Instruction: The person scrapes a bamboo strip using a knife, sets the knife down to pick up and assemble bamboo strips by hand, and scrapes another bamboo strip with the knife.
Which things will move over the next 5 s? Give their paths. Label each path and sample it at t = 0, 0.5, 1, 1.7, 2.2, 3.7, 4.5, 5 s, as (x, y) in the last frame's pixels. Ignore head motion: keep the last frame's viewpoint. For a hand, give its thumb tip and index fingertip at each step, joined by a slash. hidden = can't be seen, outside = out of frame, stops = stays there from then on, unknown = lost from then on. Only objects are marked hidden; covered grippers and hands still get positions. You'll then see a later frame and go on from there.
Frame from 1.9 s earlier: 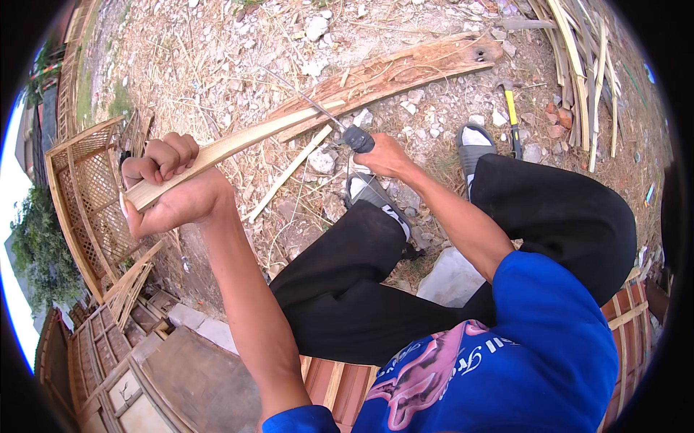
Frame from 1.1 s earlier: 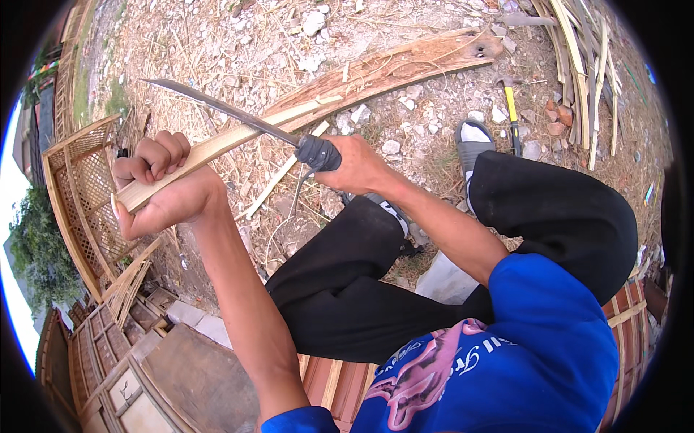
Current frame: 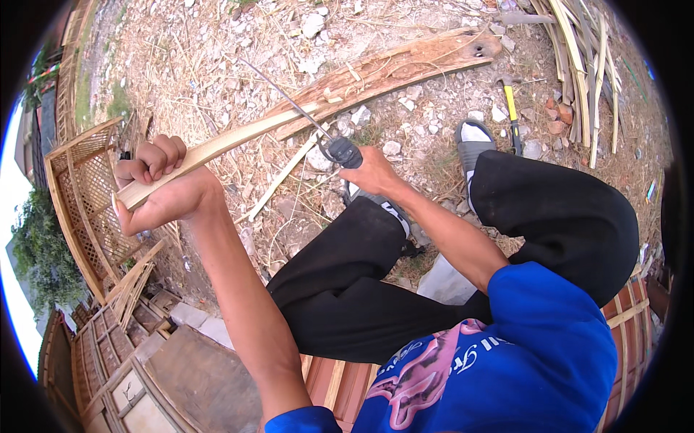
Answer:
long knife with black handle: (307, 117) (353, 113) (370, 133) (286, 135) (345, 123) (288, 121) (249, 136) (245, 135)
left hand: (117, 199)/(145, 182) (114, 204)/(144, 183) (107, 204)/(141, 182) (112, 186)/(140, 192) stops
right hand: (344, 173)/(350, 166) (379, 164)/(385, 162) (389, 180)/(391, 169) (347, 185)/(342, 170) (374, 176)/(376, 167) (326, 175)/(326, 160) (313, 185)/(312, 168) (311, 184)/(312, 166)

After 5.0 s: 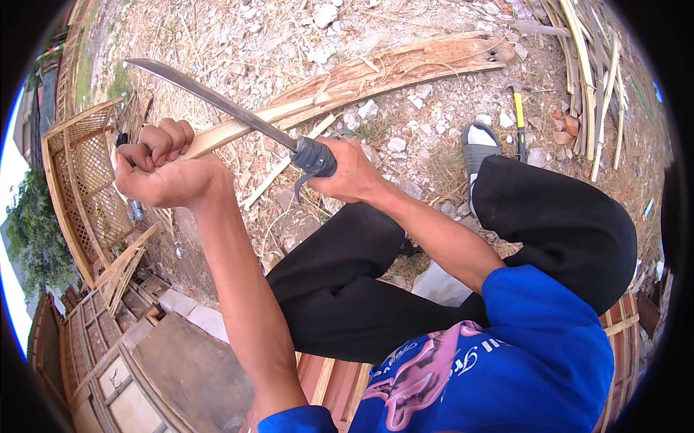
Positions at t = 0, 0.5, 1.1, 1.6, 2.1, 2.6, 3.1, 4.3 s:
long knife with black handle: (252, 120) (264, 117) (283, 112) (296, 109) (310, 111) (302, 118) (348, 108) (388, 129)
left hand: (113, 157)/(151, 167) (120, 150)/(151, 166) (123, 149)/(149, 166) (124, 149)/(149, 164) (124, 145)/(148, 163) (121, 149)/(147, 164) (127, 148)/(149, 164) (122, 154)/(144, 165)
right hand: (316, 175)/(318, 158) (324, 172)/(325, 156) (337, 165)/(339, 151) (347, 161)/(348, 147) (359, 163)/(361, 150) (356, 171)/(357, 153) (366, 166)/(370, 159) (408, 178)/(410, 175)

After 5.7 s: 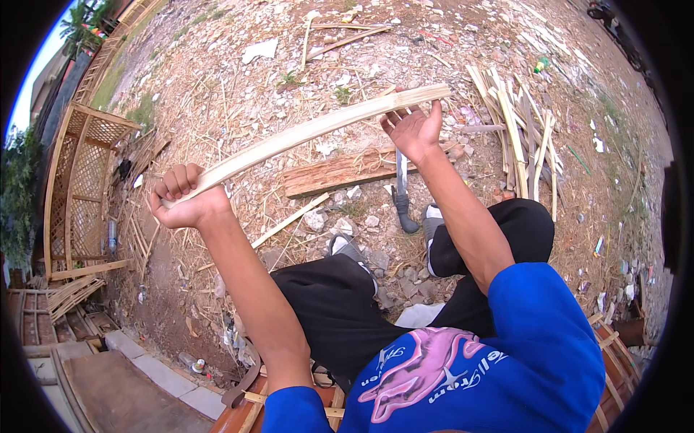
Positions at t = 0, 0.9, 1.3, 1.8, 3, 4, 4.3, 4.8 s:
bamboo strip: (300, 133) (410, 115) (396, 139) (375, 138) (320, 153) (303, 150) (311, 150) (315, 149)
long knife with black handle: (401, 186) (401, 186) (401, 186) (401, 186) (400, 177) (307, 163) (307, 162) (291, 162)
left hand: (151, 192)/(170, 200) (328, 126)/(307, 100) (393, 146)/(385, 122) (379, 137)/(370, 131) (239, 138)/(258, 138) (248, 139)/(250, 129) (256, 141)/(266, 133) (258, 136)/(268, 133)
right hand: (431, 95)/(393, 92) (411, 99)/(414, 93) (392, 140)/(389, 129) (379, 151)/(379, 127) (397, 225)/(414, 210) (324, 217)/(333, 198) (330, 216)/(339, 203) (327, 213)/(332, 201)

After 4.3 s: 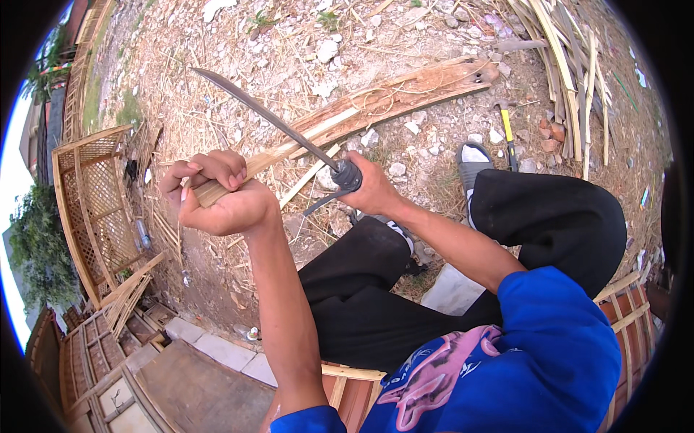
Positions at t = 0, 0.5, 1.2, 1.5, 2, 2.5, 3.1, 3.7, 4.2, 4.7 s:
bamboo strip: (267, 158) (273, 153) (280, 151) (276, 149) (276, 150) (265, 145) (268, 141) (269, 143) stops
long knife with black handle: (291, 133) (267, 144) (349, 125) (348, 126) (369, 129) (296, 151) (357, 148) (379, 134) (254, 140) (285, 141)
left hand: (181, 189)/(190, 166) (177, 187)/(192, 167) (185, 195)/(203, 177) (182, 182)/(200, 164) (178, 177)/(194, 158) (168, 175)/(188, 160) (162, 172)/(183, 158) (167, 179)/(189, 165) (174, 181)/(198, 173) (175, 188)/(197, 178)
right hand: (338, 193)/(346, 173) (331, 195)/(335, 176) (375, 169)/(377, 159) (366, 176)/(366, 166) (392, 164)/(396, 155) (356, 188)/(354, 166) (367, 182)/(370, 171) (399, 172)/(402, 165) (319, 193)/(322, 174) (343, 186)/(345, 170)

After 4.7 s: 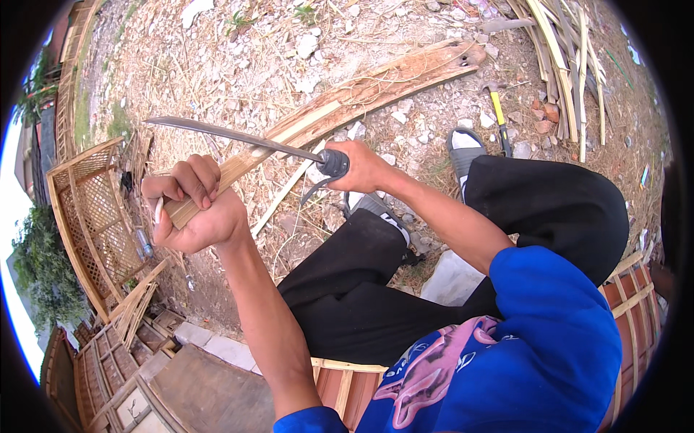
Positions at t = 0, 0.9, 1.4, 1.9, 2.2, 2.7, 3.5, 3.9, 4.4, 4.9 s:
long knife with black handle: (269, 144) (283, 125) (252, 138) (288, 127) (348, 116) (280, 136) (372, 123) (349, 127) (263, 146) (310, 116)
left hand: (157, 211)/(179, 198) (181, 209)/(203, 190) (165, 203)/(188, 189) (161, 202)/(187, 188) (160, 201)/(187, 186) (142, 235)/(180, 195) (154, 170)/(182, 177) (142, 175)/(168, 182) unknown
right hand: (331, 185)/(332, 168) (339, 165)/(337, 149) (319, 173)/(321, 158) (336, 170)/(339, 156) (379, 152)/(381, 142) (339, 168)/(341, 153) (399, 159)/(401, 149) (367, 169)/(369, 163) (322, 185)/(325, 170) (347, 161)/(351, 149)

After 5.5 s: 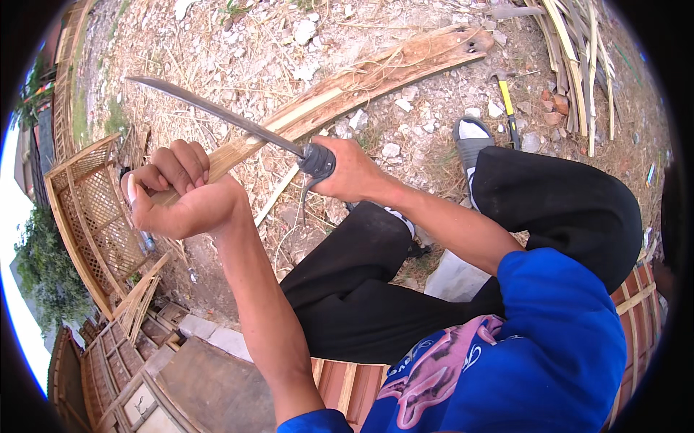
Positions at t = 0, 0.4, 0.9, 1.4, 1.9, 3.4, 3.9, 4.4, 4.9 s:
long knife with black handle: (255, 129) (240, 142) (247, 135) (259, 135) (273, 132) (374, 116) (238, 136) (262, 127) (285, 117)
left hand: (130, 185)/(163, 190) (129, 185)/(162, 191) (129, 185)/(161, 191) (129, 186)/(160, 190) (129, 182)/(159, 186) (130, 174)/(160, 182) (132, 204)/(165, 198) stops
right hand: (310, 182)/(317, 163) (306, 190)/(312, 170) (316, 183)/(317, 162) (330, 180)/(325, 157) (337, 176)/(331, 155) (394, 160)/(396, 157) (306, 182)/(305, 160) (331, 170)/(328, 152) (345, 159)/(344, 142)

